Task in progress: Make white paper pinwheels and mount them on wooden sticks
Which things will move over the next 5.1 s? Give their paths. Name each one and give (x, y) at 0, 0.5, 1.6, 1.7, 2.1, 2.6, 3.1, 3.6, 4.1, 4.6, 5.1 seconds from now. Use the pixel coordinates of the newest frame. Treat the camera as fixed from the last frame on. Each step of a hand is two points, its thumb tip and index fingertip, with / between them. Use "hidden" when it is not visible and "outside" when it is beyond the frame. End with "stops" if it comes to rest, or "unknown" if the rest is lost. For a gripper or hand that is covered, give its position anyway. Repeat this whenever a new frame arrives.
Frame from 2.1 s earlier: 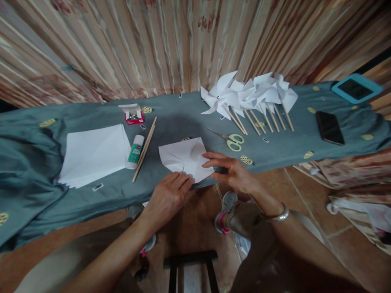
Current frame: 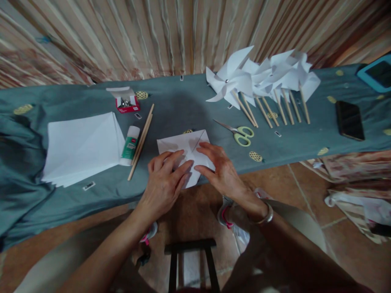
left hand: (186, 174)/(193, 163) (188, 174)/(191, 163) (186, 171)/(188, 163) (186, 171)/(188, 163) (186, 172)/(189, 163) (188, 172)/(192, 162) (189, 171)/(193, 163) (179, 166)/(186, 155) (188, 187)/(193, 173) (170, 175)/(180, 175) (163, 160)/(174, 152)
right hand: (195, 167)/(194, 150) (195, 167)/(194, 151) (195, 167)/(196, 151) (195, 167)/(195, 151) (194, 167)/(195, 151) (194, 168)/(195, 152) (196, 165)/(197, 149) (206, 148)/(205, 135) (206, 140)/(201, 126) (208, 137)/(203, 133) (220, 158)/(216, 148)

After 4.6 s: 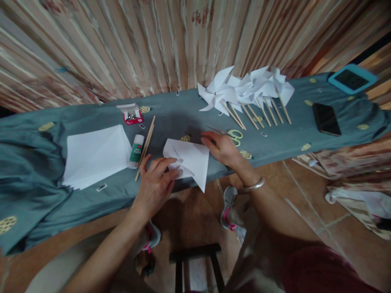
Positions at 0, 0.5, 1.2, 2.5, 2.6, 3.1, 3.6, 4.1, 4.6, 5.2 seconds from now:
white paper pinwheel: (185, 161) (186, 157) (186, 155) (186, 156) (185, 155) (184, 153) stops
left hand: (172, 174)/(180, 174) (166, 161)/(174, 155) (186, 181)/(193, 180) (182, 172)/(184, 168) (181, 170)/(184, 165) (180, 168)/(185, 166) stops
right hand: (202, 140)/(199, 137) (214, 156)/(210, 149) (206, 170)/(203, 153) (195, 167)/(190, 157) (194, 166)/(189, 159) (192, 170)/(184, 167) (192, 169)/(183, 163) (188, 168)/(182, 158) (187, 167)/(181, 158) (185, 165)/(181, 156)

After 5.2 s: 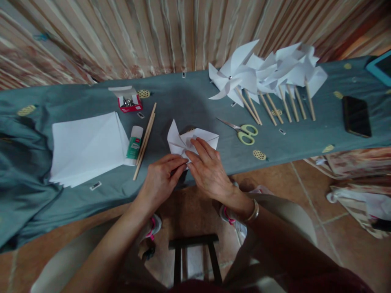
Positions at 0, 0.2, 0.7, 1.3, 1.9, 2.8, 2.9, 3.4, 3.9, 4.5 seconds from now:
white paper pinwheel: (188, 149) (188, 148) (187, 150) (188, 151) (185, 156) stops
left hand: (185, 165)/(190, 163) (186, 166)/(190, 164) (186, 171)/(189, 164) (181, 172)/(187, 157) (165, 167)/(176, 154) (192, 183)/(199, 176) (190, 183)/(197, 176) (188, 186)/(195, 177) (189, 187)/(197, 172) (189, 188)/(195, 174)
right hand: (190, 164)/(185, 153) (193, 162)/(185, 153) (194, 158)/(185, 151) (213, 146)/(209, 131) (220, 158)/(214, 147) (219, 165)/(205, 159) (220, 163)/(206, 157) (213, 170)/(202, 167) (197, 163)/(195, 163) (198, 165)/(194, 162)

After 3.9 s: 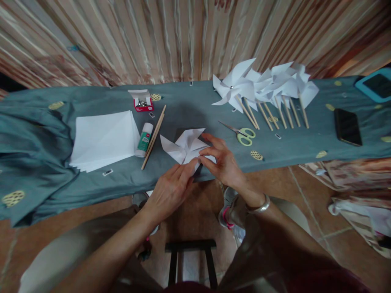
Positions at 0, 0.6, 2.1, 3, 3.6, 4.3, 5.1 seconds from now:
right hand: (199, 157)/(197, 158) (200, 159)/(196, 156) (200, 164)/(192, 159) (198, 164)/(188, 157) (198, 163)/(189, 155) (197, 164)/(188, 155) (194, 163)/(188, 154)

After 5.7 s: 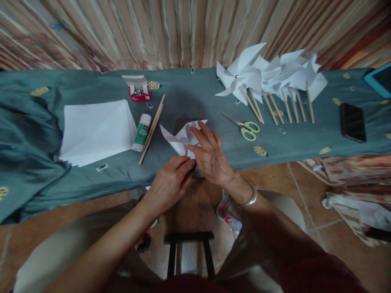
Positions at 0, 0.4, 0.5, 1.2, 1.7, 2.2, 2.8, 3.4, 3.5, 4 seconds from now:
white paper pinwheel: (186, 146) (187, 148) (186, 147) (188, 144) (188, 146) (190, 145) (188, 144) (187, 142) (186, 142) (74, 101)
left hand: (191, 173)/(198, 164) (179, 162)/(181, 159) (174, 157)/(176, 157) (172, 159)/(171, 154) (170, 158)/(160, 142) (173, 154)/(160, 140) (188, 152)/(182, 140) (189, 147)/(183, 139) (187, 145)/(179, 136) (80, 103)/(61, 90)
right hand: (194, 151)/(187, 151) (195, 149)/(184, 149) (195, 148)/(186, 150) (208, 146)/(193, 136) (210, 142)/(202, 126) (199, 139)/(196, 129) (199, 141)/(193, 133) (197, 149)/(189, 138) (198, 150)/(190, 132) (199, 143)/(195, 140)

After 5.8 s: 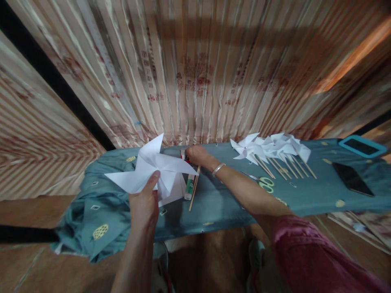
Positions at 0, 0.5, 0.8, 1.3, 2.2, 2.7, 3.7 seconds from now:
white paper pinwheel: (155, 168) (187, 174) (200, 173) (210, 177) (207, 179) (210, 180) (219, 186)
small metal thumbtack: hidden (224, 186) (230, 186) (232, 185) (236, 182) (235, 189) (223, 188)
left hand: (160, 171)/(152, 166) (194, 173)/(183, 171) (206, 173)/(195, 170) (215, 178)/(206, 176) (210, 179)/(201, 177) (214, 181)/(204, 177) (222, 187)/(215, 183)

